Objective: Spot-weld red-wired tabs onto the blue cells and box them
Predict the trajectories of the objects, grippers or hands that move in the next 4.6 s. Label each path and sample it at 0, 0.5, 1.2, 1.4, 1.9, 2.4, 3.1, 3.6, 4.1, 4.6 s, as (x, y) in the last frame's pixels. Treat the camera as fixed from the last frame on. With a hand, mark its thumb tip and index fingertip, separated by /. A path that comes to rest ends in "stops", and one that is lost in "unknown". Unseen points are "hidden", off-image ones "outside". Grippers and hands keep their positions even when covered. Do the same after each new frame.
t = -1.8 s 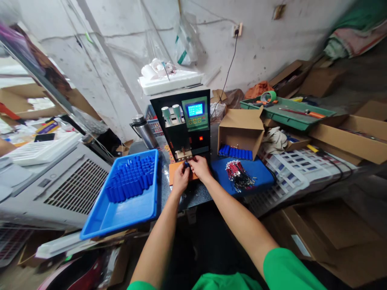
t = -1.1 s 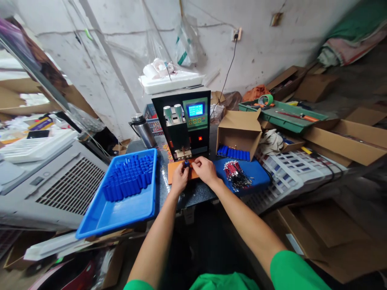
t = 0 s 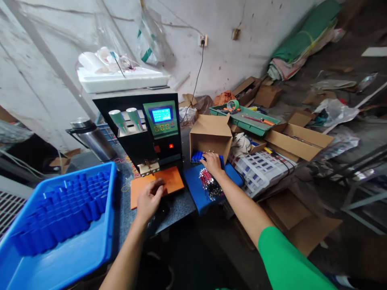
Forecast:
red-wired metal tab: hidden hidden hidden hidden hidden (210, 157) (182, 183) (164, 198) (170, 207) (173, 209)
left hand: (164, 186)/(163, 181) (165, 185)/(164, 181) (165, 184)/(165, 181) (165, 185)/(164, 181) (164, 185)/(164, 181) (164, 185)/(164, 180) (175, 198)/(175, 193) (160, 206)/(160, 209) (103, 220)/(103, 212) (103, 223)/(105, 217)
right hand: (201, 159)/(202, 156) (201, 162)/(202, 156) (207, 159)/(204, 158) (205, 169)/(202, 169) (203, 171)/(202, 172) (208, 157)/(210, 158) (180, 179)/(183, 181) (160, 204)/(163, 202) (166, 208)/(171, 208) (168, 211)/(172, 212)

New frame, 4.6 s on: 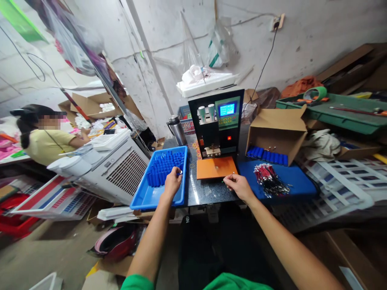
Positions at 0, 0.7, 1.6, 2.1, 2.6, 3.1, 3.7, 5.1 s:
blue cylindrical battery cell: (178, 172) (210, 158) (212, 157) (212, 158) (212, 159) (213, 159) (213, 159) (216, 159)
red-wired metal tab: (226, 179) (232, 165) (215, 155) (215, 155) (215, 156) (216, 155) (216, 157) (219, 161)
left hand: (181, 175)/(181, 172) (214, 160)/(214, 157) (216, 160)/(216, 156) (215, 160)/(216, 156) (215, 161)/(216, 156) (216, 161)/(216, 157) (216, 161)/(216, 158) (213, 164)/(212, 164)
right hand: (223, 179)/(225, 182) (230, 164)/(231, 167) (215, 153)/(215, 155) (215, 153)/(214, 155) (216, 154)/(214, 156) (215, 153)/(215, 155) (216, 158)/(219, 162) (218, 161)/(220, 164)

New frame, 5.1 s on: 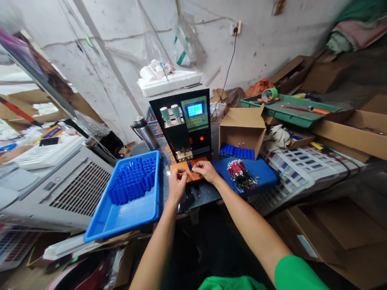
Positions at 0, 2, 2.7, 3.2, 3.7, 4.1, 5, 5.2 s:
blue cylindrical battery cell: (190, 166) (188, 165) (188, 165) (188, 165) (188, 165) (190, 164) (234, 148) (234, 149)
left hand: (187, 171)/(186, 171) (191, 167)/(191, 160) (191, 167)/(192, 161) (191, 167)/(191, 159) (191, 167)/(191, 160) (192, 167)/(193, 162) stops
right hand: (192, 168)/(194, 171) (190, 159)/(192, 163) (189, 159)/(191, 163) (189, 159)/(192, 163) (190, 160)/(192, 163) (190, 165)/(191, 164) (231, 150)/(233, 146) (232, 149)/(233, 146)

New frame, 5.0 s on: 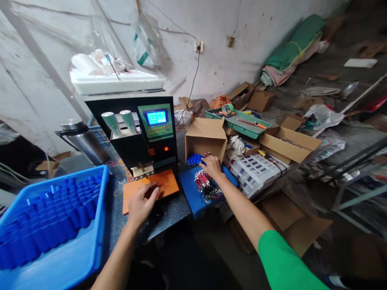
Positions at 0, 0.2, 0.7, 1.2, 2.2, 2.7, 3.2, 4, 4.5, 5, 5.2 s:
red-wired metal tab: hidden hidden hidden hidden hidden (201, 168) (181, 182) (150, 213) (156, 201) stops
left hand: (158, 188)/(157, 185) (158, 189)/(157, 185) (158, 188)/(158, 185) (158, 188)/(158, 186) (157, 189)/(157, 185) (157, 189)/(157, 186) (176, 198)/(174, 192) (144, 217)/(145, 220) (88, 233)/(84, 218) (79, 234)/(74, 234) (83, 233)/(80, 230)
right hand: (199, 164)/(201, 160) (200, 163)/(201, 159) (207, 158)/(204, 155) (201, 175)/(200, 177) unknown

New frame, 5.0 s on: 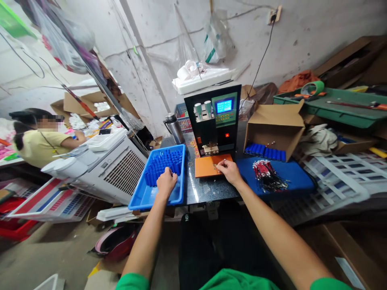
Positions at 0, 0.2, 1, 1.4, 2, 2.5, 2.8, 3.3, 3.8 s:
blue cylindrical battery cell: (171, 172) (172, 174) (205, 158) (212, 158) stops
red-wired metal tab: (217, 166) (218, 165) (219, 160) (220, 160) (217, 154) stops
left hand: (174, 173)/(171, 173) (175, 174)/(173, 172) (212, 159)/(208, 159) (217, 159)/(215, 161) (217, 159)/(217, 157) (216, 159)/(215, 159) stops
right hand: (217, 165)/(218, 168) (217, 164)/(218, 167) (218, 160)/(219, 163) (220, 159)/(220, 161) (219, 151)/(219, 153) (216, 152)/(215, 155) stops

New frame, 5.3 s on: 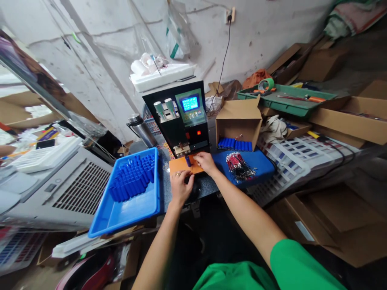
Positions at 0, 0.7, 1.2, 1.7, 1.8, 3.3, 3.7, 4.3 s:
left hand: (192, 175)/(191, 173) (189, 168)/(189, 169) (191, 167)/(190, 159) (190, 161)/(189, 160) (190, 161)/(190, 161) (189, 162)/(189, 160) (189, 162)/(189, 160) (190, 163)/(190, 163)
right hand: (193, 156)/(196, 162) (190, 164)/(192, 165) (195, 156)/(198, 160) stops

